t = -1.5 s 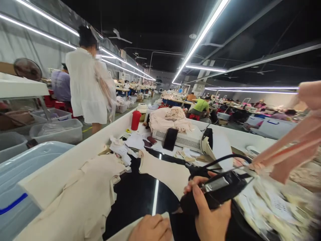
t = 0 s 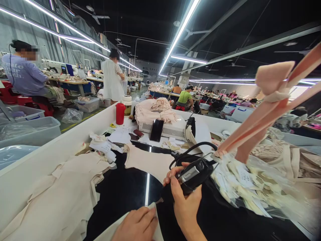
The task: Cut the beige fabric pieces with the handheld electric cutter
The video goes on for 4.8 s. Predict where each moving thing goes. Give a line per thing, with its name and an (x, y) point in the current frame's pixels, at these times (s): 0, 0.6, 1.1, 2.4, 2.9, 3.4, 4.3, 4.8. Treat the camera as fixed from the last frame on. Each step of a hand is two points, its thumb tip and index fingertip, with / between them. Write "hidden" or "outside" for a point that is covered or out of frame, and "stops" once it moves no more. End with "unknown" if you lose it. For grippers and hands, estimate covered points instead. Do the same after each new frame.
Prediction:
black handheld electric cutter: (190, 178) (187, 178) (189, 177) (187, 178) (206, 192) (232, 212) (257, 236) (258, 236)
beige fabric piece: (133, 226) (133, 226) (133, 226) hidden hidden (123, 224) (132, 231) (133, 232)
right hand: (172, 172)/(183, 166) (170, 172)/(181, 165) (171, 172)/(181, 165) (168, 174)/(177, 168) unknown

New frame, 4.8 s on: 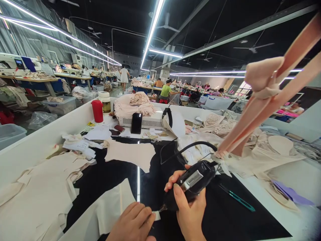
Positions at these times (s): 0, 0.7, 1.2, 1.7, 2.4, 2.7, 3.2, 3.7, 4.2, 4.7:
black handheld electric cutter: (193, 182) (195, 185) (193, 188) (194, 188) (196, 188) (194, 183) (181, 181) (187, 182) (184, 186) (184, 186)
beige fabric piece: (113, 211) (112, 211) (112, 212) (111, 212) (111, 213) (110, 213) (108, 216) stops
left hand: outside/(155, 215) (157, 240)/(155, 215) (156, 236)/(154, 215) (143, 220)/(149, 224) (142, 218)/(147, 220) (140, 218)/(146, 222) (143, 217)/(146, 220) (142, 217)/(146, 221) (142, 219)/(146, 222) (139, 219)/(145, 222)
right hand: (175, 179)/(186, 168) (177, 182)/(187, 171) (177, 184)/(186, 173) (177, 184)/(187, 174) (177, 184)/(187, 174) (176, 179)/(185, 170) (165, 177)/(174, 168) (172, 178)/(181, 169) (168, 183)/(177, 172) (168, 184)/(176, 173)

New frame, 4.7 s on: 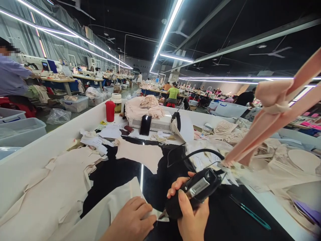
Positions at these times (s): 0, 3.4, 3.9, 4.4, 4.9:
black handheld electric cutter: (197, 189) (189, 165) (182, 167) (173, 163) (171, 165)
beige fabric piece: (118, 209) (138, 207) (133, 213) (131, 210) (130, 210)
left hand: (147, 218)/(154, 221) (145, 208)/(144, 199) (148, 225)/(154, 193) (144, 226)/(145, 200) (145, 225)/(146, 200)
right hand: (180, 186)/(188, 176) (174, 163)/(177, 157) (170, 165)/(177, 159) (161, 163)/(167, 161) (160, 164)/(165, 160)

